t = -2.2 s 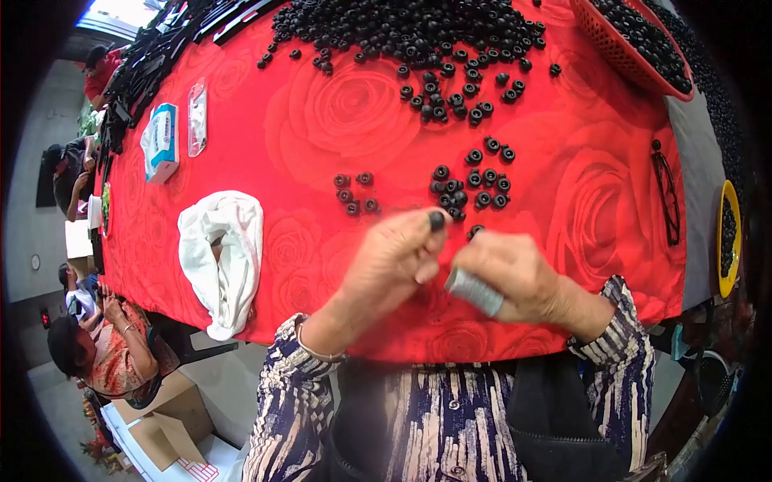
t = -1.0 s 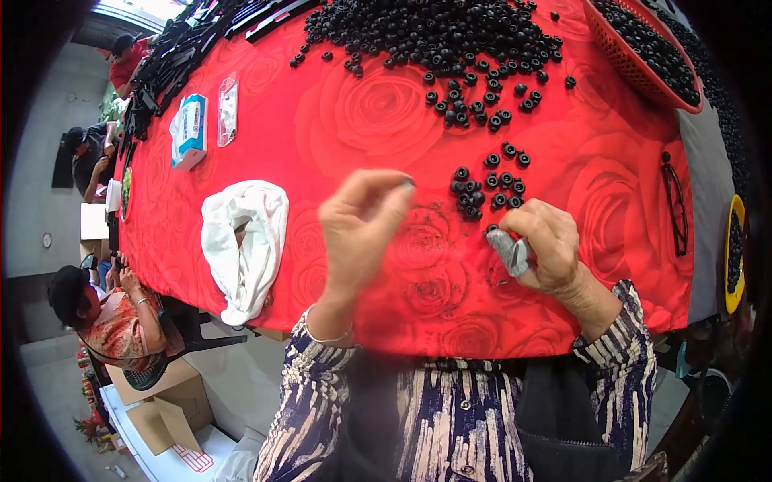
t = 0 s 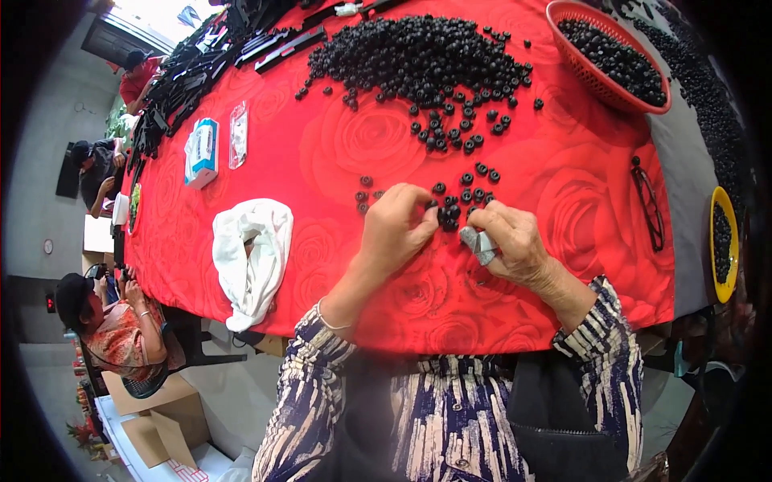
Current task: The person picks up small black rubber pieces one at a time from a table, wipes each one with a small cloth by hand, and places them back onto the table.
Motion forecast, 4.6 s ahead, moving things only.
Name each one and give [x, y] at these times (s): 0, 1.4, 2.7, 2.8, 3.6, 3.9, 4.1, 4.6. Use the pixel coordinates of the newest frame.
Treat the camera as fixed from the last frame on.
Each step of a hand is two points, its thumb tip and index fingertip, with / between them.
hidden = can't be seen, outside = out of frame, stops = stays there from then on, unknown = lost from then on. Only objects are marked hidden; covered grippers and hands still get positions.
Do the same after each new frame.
small silver blade tool: [482, 243] [477, 265] [480, 273] [481, 275] [483, 269] [494, 255] [482, 234] [470, 237]
small black rubber piece: [431, 205] hidden hidden hidden hidden [448, 247] [448, 241] [456, 251]
left hand: [428, 209]/[427, 197] [447, 238]/[461, 238] [442, 254]/[457, 254] [445, 254]/[458, 257] [444, 252]/[459, 251] [439, 246]/[450, 242] [438, 241]/[450, 237] [444, 252]/[457, 244]
right hand: [470, 237]/[473, 224] [457, 261]/[456, 233] [454, 270]/[451, 246] [455, 272]/[451, 248] [457, 268]/[453, 245] [467, 259]/[465, 233] [479, 249]/[465, 231] [476, 247]/[470, 228]

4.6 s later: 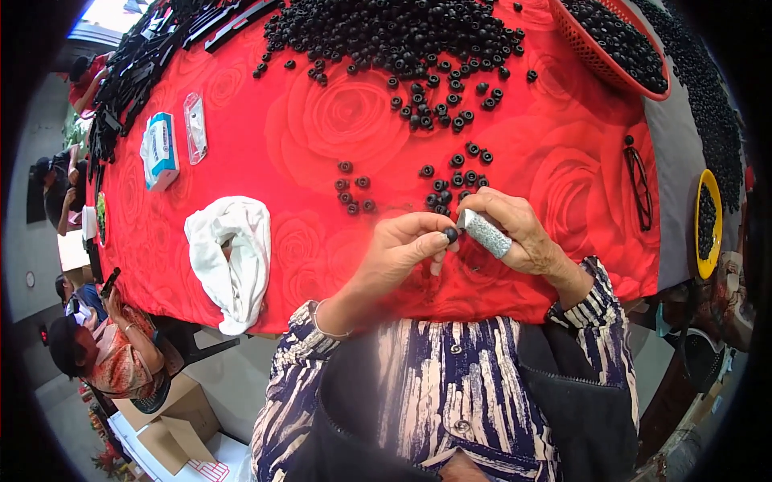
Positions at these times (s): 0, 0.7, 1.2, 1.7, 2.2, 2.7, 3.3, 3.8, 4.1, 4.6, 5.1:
small silver blade tool: [464, 219] [460, 222] [459, 226] [461, 229] [460, 230] [472, 235] [458, 223] [486, 214] [469, 245] [474, 271] [479, 269]
small black rubber piece: [450, 235] [455, 236] [454, 240] [456, 242] [457, 244] [438, 221] [450, 234] [438, 220] [456, 234] [453, 238] [454, 232]
left hand: [438, 237]/[450, 227] [444, 243]/[454, 229] [440, 240]/[457, 229] [441, 241]/[459, 234] [441, 242]/[460, 235] [424, 218]/[440, 215] [435, 232]/[450, 223] [422, 218]/[439, 211] [440, 230]/[454, 225] [441, 234]/[458, 232] [442, 227]/[457, 225]
right hand: [471, 230]/[464, 210] [469, 234]/[461, 215] [469, 239]/[462, 219] [474, 243]/[463, 223] [471, 245]/[465, 224] [478, 251]/[471, 233] [468, 234]/[462, 215] [472, 244]/[474, 213] [458, 250]/[458, 218] [471, 255]/[457, 230] [466, 246]/[462, 230]

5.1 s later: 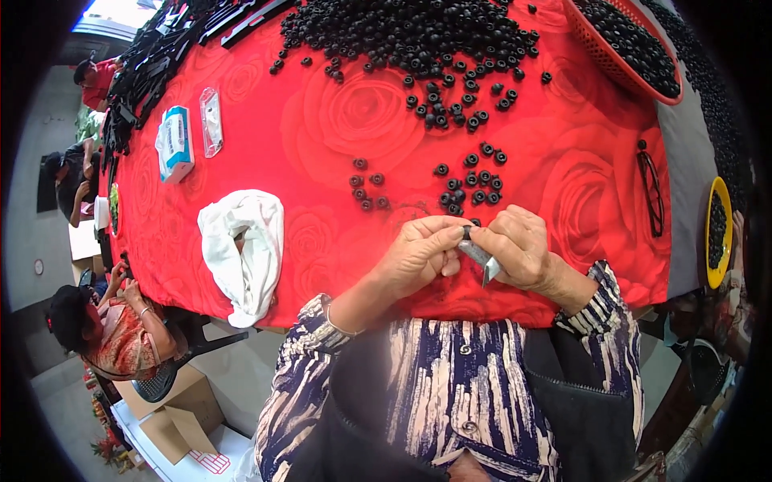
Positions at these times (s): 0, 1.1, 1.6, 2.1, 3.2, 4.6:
small silver blade tool: [490, 270] [497, 224] [498, 201] [491, 239] [503, 269] [477, 226]
small black rubber piece: [467, 233] [356, 171] stops
small black rubber piece: [442, 170] [444, 171] [458, 197] [471, 230] stops
left hand: [455, 227]/[469, 226] [438, 182]/[438, 167] [443, 200]/[455, 189] [457, 230]/[471, 223] [464, 241]/[476, 240] [458, 236]/[471, 230]
right hand: [478, 247]/[475, 231] [485, 216]/[491, 202] [487, 228]/[489, 189] [482, 246]/[476, 218] [478, 256]/[477, 234] [487, 241]/[478, 216]

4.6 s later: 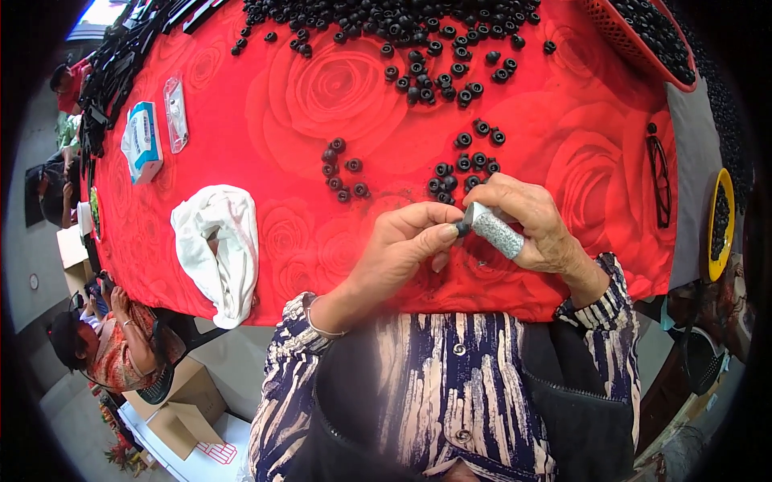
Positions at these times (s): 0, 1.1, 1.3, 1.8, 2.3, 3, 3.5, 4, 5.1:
small silver blade tool: [470, 214] [490, 225] [493, 233] [495, 275] [479, 230] [475, 224] [479, 209] [489, 197] [509, 180]
small black rubber piece: [462, 227] [442, 205] [461, 218] [460, 238] [328, 149] hidden hidden hidden hidden
small bunch of black rubber pieces: [344, 181] [344, 181] [344, 181] [344, 181] [344, 181] [313, 214] hidden hidden hidden
left hand: [448, 227]/[463, 219] [427, 202]/[447, 200] [441, 213]/[461, 214] [447, 230]/[464, 225] [330, 159]/[313, 144] [341, 191]/[333, 180] [291, 270]/[284, 269] [279, 299]/[271, 302] [436, 187]/[441, 173]
right hand: [482, 232]/[472, 204] [467, 258]/[467, 228] [466, 243]/[469, 209] [469, 255]/[467, 235] [459, 224]/[466, 216] [457, 219]/[464, 212] [461, 206]/[464, 200] [471, 189]/[471, 186] [482, 178]/[489, 169]

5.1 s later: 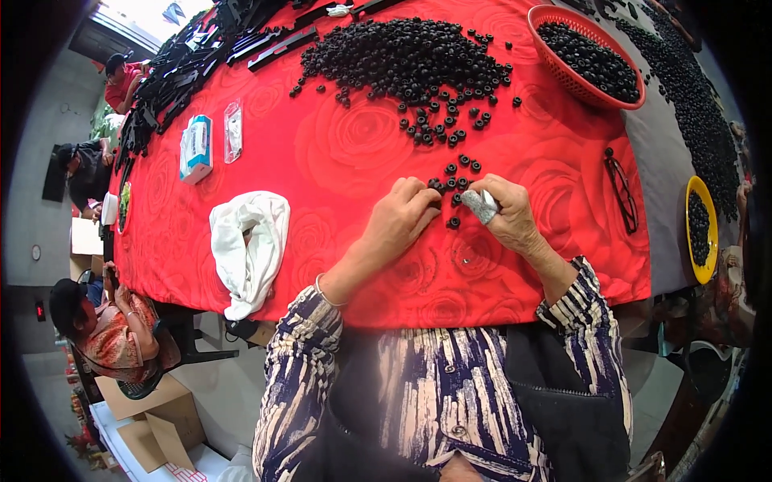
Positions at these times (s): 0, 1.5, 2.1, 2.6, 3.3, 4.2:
small silver blade tool: [487, 201] [477, 256] [481, 268] [462, 223] [459, 227] [442, 270]
small black rubber piece: hidden [455, 243] [454, 235] [448, 236] [452, 238] [431, 210]
left hand: [433, 212]/[437, 199] [442, 241]/[455, 235] [442, 235]/[455, 230] [439, 238]/[451, 230] [439, 237]/[454, 232] [421, 217]/[436, 212]
right hand: [467, 201]/[472, 194] [455, 253]/[453, 227] [461, 251]/[458, 225] [469, 241]/[463, 215] [467, 240]/[461, 218] [458, 266]/[453, 247]

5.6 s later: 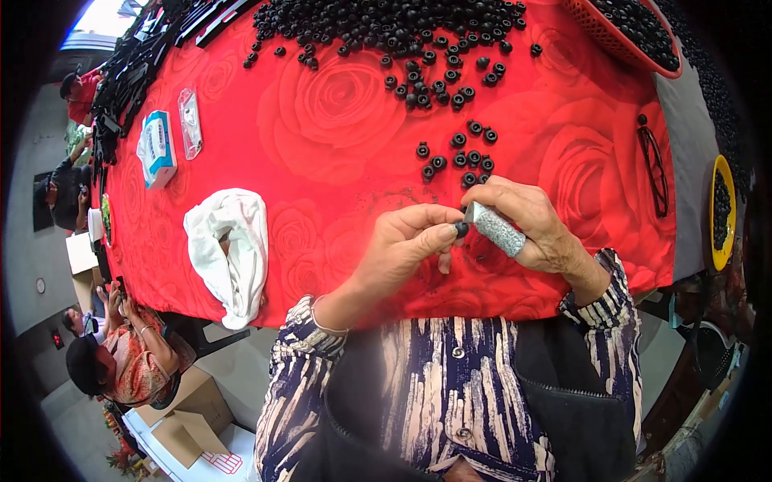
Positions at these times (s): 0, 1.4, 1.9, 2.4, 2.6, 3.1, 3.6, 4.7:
small silver blade tool: [472, 213] [482, 266] [480, 234] [483, 226] [495, 216] [491, 240] [501, 249] [480, 215]
small black rubber piece: [461, 229] [463, 236] [349, 201] [352, 211] stops
small black rubber piece: [428, 172] [428, 172] [428, 172] [423, 165] [454, 194] [469, 231] [475, 244] [466, 231]
left hand: [446, 229]/[462, 219] [447, 225]/[465, 227] [354, 197]/[344, 189] [425, 176]/[415, 163] [441, 192]/[438, 182] [454, 224]/[462, 216] [457, 235]/[468, 238] [454, 233]/[468, 227]
right hand: [479, 230]/[471, 203] [469, 250]/[470, 226] [464, 227]/[477, 215] [468, 222]/[479, 207] [473, 219]/[478, 200] [472, 239]/[466, 215] [475, 256]/[471, 231] [488, 237]/[479, 207]

